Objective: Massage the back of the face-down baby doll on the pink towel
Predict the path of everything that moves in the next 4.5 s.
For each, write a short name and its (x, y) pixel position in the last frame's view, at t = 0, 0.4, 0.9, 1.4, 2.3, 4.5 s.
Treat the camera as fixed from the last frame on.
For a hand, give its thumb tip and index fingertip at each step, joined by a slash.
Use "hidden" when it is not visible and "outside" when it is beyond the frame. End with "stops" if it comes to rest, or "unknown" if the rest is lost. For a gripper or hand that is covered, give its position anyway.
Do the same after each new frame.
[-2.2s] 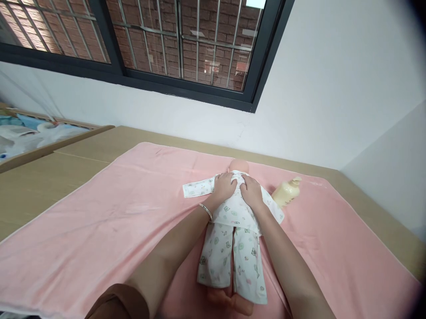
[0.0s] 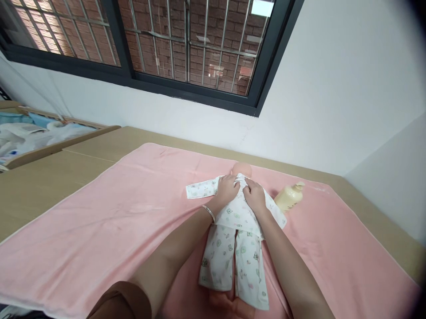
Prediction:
left hand: (238, 182)/(239, 181) (237, 182)/(238, 182) (237, 182)/(237, 181) (237, 182)/(238, 182) (236, 181)/(239, 176) (279, 177)/(289, 180)
right hand: (247, 187)/(243, 180) (247, 186)/(245, 178) (247, 186)/(245, 181) (249, 187)/(245, 182) (248, 185)/(248, 174) (295, 189)/(287, 185)

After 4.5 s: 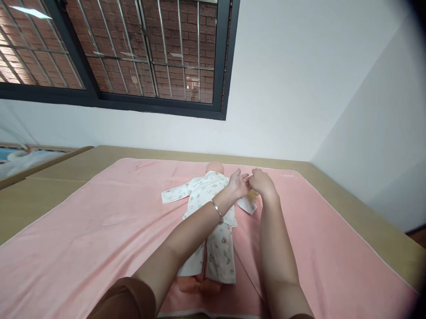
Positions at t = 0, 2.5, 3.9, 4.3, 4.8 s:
left hand: (239, 170)/(250, 171) (209, 172)/(221, 166) (204, 177)/(209, 178) stops
right hand: (253, 177)/(249, 175) (198, 186)/(201, 163) (212, 186)/(210, 181) (212, 184)/(210, 179) (213, 184)/(212, 178)

